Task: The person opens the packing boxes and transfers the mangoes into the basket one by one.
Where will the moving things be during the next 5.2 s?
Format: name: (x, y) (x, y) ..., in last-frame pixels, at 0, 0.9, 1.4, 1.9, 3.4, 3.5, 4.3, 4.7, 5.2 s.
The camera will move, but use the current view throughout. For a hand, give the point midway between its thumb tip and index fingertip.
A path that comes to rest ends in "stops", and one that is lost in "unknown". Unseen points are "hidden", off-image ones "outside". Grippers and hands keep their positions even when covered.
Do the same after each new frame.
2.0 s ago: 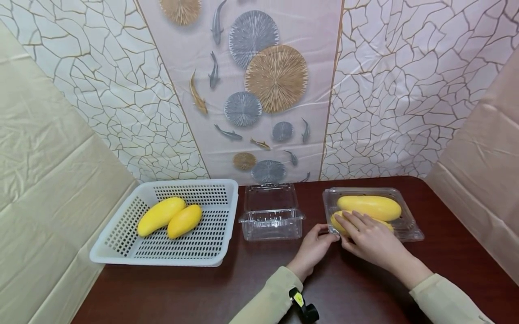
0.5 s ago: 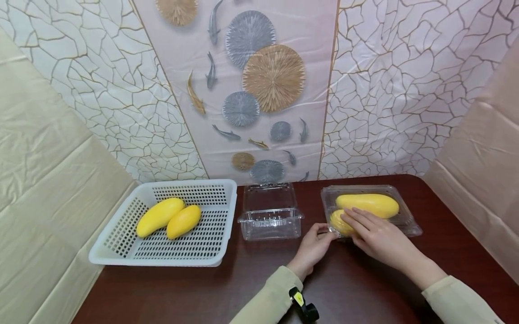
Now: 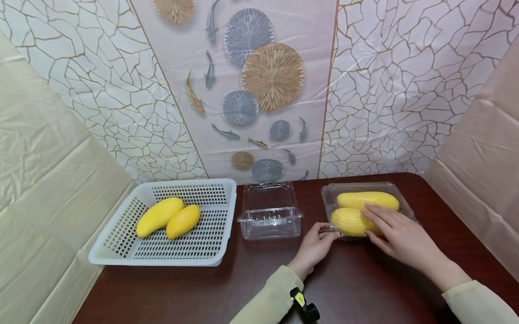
right hand: (367, 221) (367, 221) (376, 222) (401, 220) (397, 214) (397, 213) (397, 211) (404, 208) (408, 191)

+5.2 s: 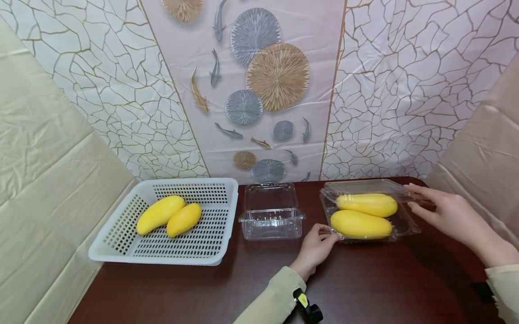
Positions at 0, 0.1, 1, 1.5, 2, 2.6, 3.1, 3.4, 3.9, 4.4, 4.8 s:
large clear plastic clamshell box: (369, 211) (369, 210) (366, 203) (362, 204) (359, 208) stops
yellow mango: (362, 225) (362, 225) (362, 225) (362, 225) (362, 225) (362, 225) (362, 225) (362, 225) (362, 225) (364, 237) (361, 234)
left hand: (341, 230) (341, 230) (341, 231) (338, 233) (334, 238) (334, 239) (334, 239) (331, 235) (341, 221) (352, 224) (352, 229)
right hand: (411, 195) (411, 192) (406, 154) (393, 166) (385, 183) (394, 205) (395, 213) stops

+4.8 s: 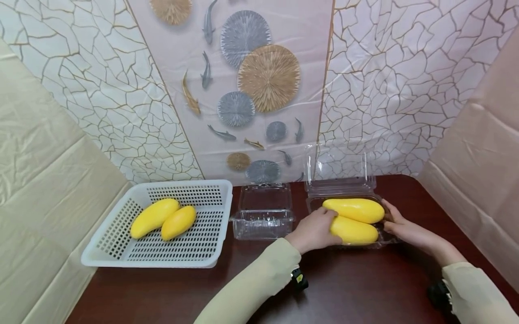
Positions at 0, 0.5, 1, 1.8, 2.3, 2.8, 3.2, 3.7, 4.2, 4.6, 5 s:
yellow mango: (349, 230) (352, 228) (354, 228) (344, 221) (340, 213) (326, 199) (305, 188) (264, 176) (222, 173) (209, 175) (202, 176)
left hand: (345, 227) (347, 228) (350, 226) (346, 216) (344, 207) (331, 195) (310, 184) (270, 172) (231, 170) (216, 172) (206, 173)

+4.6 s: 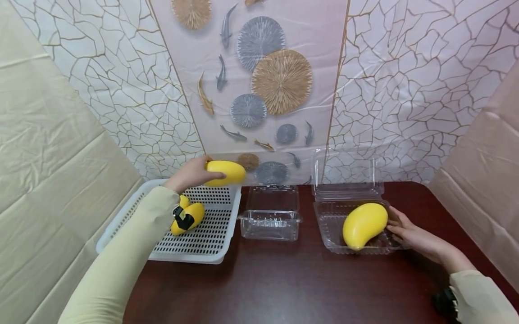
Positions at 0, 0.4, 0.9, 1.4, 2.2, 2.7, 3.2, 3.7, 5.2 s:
yellow mango: (221, 173) (213, 174) (207, 182) (209, 200) (210, 209) (210, 209) (211, 210) (211, 211) (210, 206)
left hand: (226, 171) (216, 172) (208, 180) (212, 194) (212, 206) (211, 208) (213, 208) (212, 210) (205, 190)

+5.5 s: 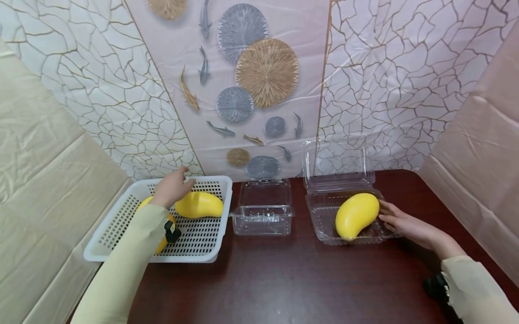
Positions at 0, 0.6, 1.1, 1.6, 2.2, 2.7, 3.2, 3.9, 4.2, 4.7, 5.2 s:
yellow mango: (356, 214) (356, 214) (356, 214) (356, 214) (356, 214) (355, 215) (358, 217) (360, 214) (360, 214) (360, 217) (357, 225)
left hand: (198, 174) (231, 162) (265, 163) (300, 177) (329, 198) (345, 207) (352, 213) (358, 217) (357, 215) (358, 216) (355, 220)

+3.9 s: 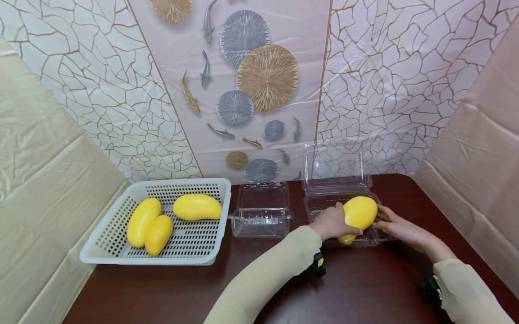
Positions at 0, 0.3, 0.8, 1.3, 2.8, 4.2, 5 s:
yellow mango: (357, 217) (357, 217) (357, 220) (354, 227) (308, 197) (221, 187) (197, 207)
left hand: (355, 219) (355, 218) (355, 219) (353, 223) (308, 193) (222, 188) (197, 206)

